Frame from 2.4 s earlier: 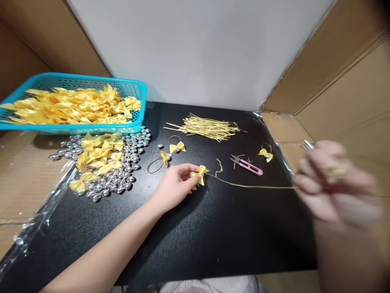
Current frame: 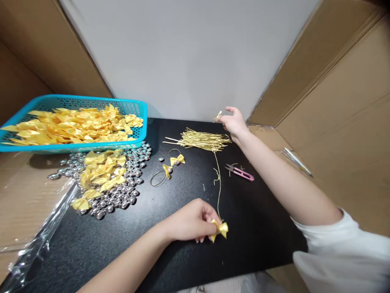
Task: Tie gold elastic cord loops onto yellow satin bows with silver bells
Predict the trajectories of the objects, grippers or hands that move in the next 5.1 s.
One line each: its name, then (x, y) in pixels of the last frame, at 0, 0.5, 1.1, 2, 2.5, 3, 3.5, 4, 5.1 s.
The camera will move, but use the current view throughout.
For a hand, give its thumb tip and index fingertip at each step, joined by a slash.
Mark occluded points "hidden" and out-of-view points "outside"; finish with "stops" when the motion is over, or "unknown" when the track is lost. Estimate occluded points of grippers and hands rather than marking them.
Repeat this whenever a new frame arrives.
yellow satin bow with silver bell: (219, 230) (225, 208) (225, 208) (224, 209) (223, 209) (217, 201) (213, 197) stops
long thin gold elastic cord: (219, 183) (221, 172) stops
gold twist-tie loop: (234, 172) (236, 223) (232, 221) (233, 217) (237, 214) (256, 233) (270, 215) (221, 213) (216, 191)
left hand: (217, 234)/(223, 236) (229, 210)/(229, 210) (228, 209)/(228, 211) (225, 208)/(226, 201) (223, 209)/(225, 203) (215, 201)/(216, 196) (219, 211)/(219, 203) (225, 224)/(221, 231) (209, 192)/(212, 191)

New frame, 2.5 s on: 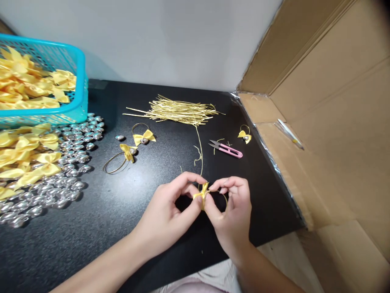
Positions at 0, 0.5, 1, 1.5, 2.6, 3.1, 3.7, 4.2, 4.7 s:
yellow satin bow with silver bell: (202, 195) (195, 187) (188, 183) stops
gold twist-tie loop: (219, 199) (240, 219) (259, 200) (198, 202) (193, 174) (163, 211) (167, 184) (183, 164) (185, 170)
left hand: (202, 195)/(205, 188) (193, 186)/(195, 180) (196, 199)/(196, 190) (200, 219)/(196, 228) (183, 177)/(188, 175) (178, 171)/(181, 172) (174, 172)/(177, 176) (168, 168)/(173, 169) (178, 173)/(177, 176)
right hand: (208, 194)/(221, 188) (223, 185)/(215, 198) (223, 164)/(206, 157) (204, 155)/(201, 163) (202, 163)/(204, 174) (183, 199)/(189, 189) (178, 197)/(175, 190) (201, 160)/(197, 164) (197, 168)/(199, 167)

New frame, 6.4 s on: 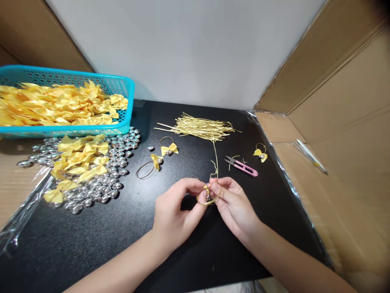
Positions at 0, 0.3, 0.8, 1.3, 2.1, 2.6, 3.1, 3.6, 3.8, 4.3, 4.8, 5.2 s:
gold twist-tie loop: (208, 198) (211, 199) (208, 201) (203, 204) (204, 202) (203, 197) (205, 191) (201, 193) (200, 191) (207, 195) (212, 197) (210, 196)
left hand: (203, 193)/(204, 190) (206, 193)/(206, 194) (209, 195)/(212, 196) (211, 192)/(211, 199) (209, 192)/(210, 197) (206, 190)/(207, 197) (204, 190)/(206, 196) (201, 191)/(204, 196) (201, 190)/(204, 196) (202, 189)/(204, 198) (203, 192)/(206, 197) (203, 189)/(206, 195)
right hand: (214, 186)/(219, 183) (212, 188)/(219, 179) (214, 192)/(219, 188) (208, 198)/(215, 194) (209, 199)/(215, 192) (212, 190)/(209, 194) (212, 188)/(209, 190) (216, 192)/(214, 183) (213, 194)/(212, 185) (212, 191)/(208, 192) (214, 188)/(209, 195) (211, 187)/(204, 190)

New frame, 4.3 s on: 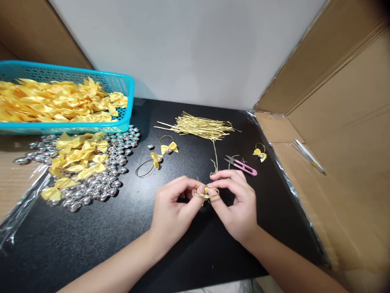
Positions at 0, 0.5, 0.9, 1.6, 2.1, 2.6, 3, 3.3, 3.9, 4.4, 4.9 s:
gold twist-tie loop: (207, 194) (212, 195) (210, 194) (212, 193) (211, 193) (229, 174) (219, 184) (217, 201) stops
left hand: (202, 188)/(204, 196) (203, 190)/(206, 195) (203, 187)/(206, 193) (202, 189)/(207, 195) (204, 189)/(206, 195) (202, 195)/(196, 195) (202, 199)/(196, 201) (207, 198)/(205, 193) (212, 206)/(215, 201) (211, 206)/(215, 202) (210, 202)/(215, 199)
right hand: (212, 190)/(208, 191) (214, 187)/(209, 193) (211, 186)/(204, 189) (211, 185)/(209, 192) (211, 186)/(208, 192) (223, 170)/(222, 176) (215, 179)/(215, 185) (212, 190)/(213, 196) stops

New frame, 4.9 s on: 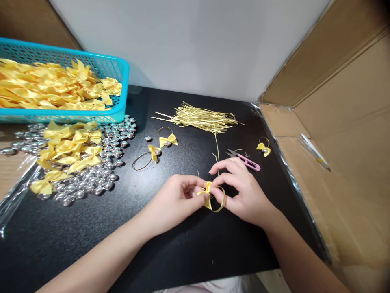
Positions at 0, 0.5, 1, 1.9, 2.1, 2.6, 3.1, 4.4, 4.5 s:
gold twist-tie loop: (217, 199) (214, 200) (213, 200) (212, 200) (211, 201) (209, 202) (209, 201) (213, 199) (213, 199)

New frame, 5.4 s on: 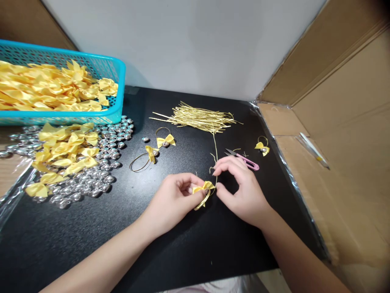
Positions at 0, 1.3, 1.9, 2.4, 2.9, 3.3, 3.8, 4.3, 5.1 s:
yellow satin bow with silver bell: (204, 190) (198, 188) (200, 190) (202, 188) (196, 178) (193, 174) (191, 168) (183, 162) (182, 180)
long thin gold elastic cord: (216, 155) (216, 155) (216, 155) (210, 157) (242, 188) (260, 179) (259, 181) (233, 176) (261, 185)
gold twist-tie loop: (204, 200) (203, 189) (206, 193) (199, 192) (192, 178) (188, 175) (180, 171) (168, 176) (145, 202)
left hand: (211, 193)/(208, 194) (200, 187)/(201, 160) (203, 190)/(202, 161) (207, 189)/(201, 167) (200, 178)/(193, 162) (197, 176)/(190, 161) (194, 169)/(187, 155) (185, 167)/(184, 147) (182, 187)/(176, 160)
right hand: (220, 184)/(217, 181) (205, 185)/(197, 178) (203, 186)/(202, 194) (207, 200)/(215, 208) (296, 227)/(282, 230) outside/(346, 204) (353, 186)/(346, 205) (268, 192)/(278, 204) (229, 167)/(220, 170)

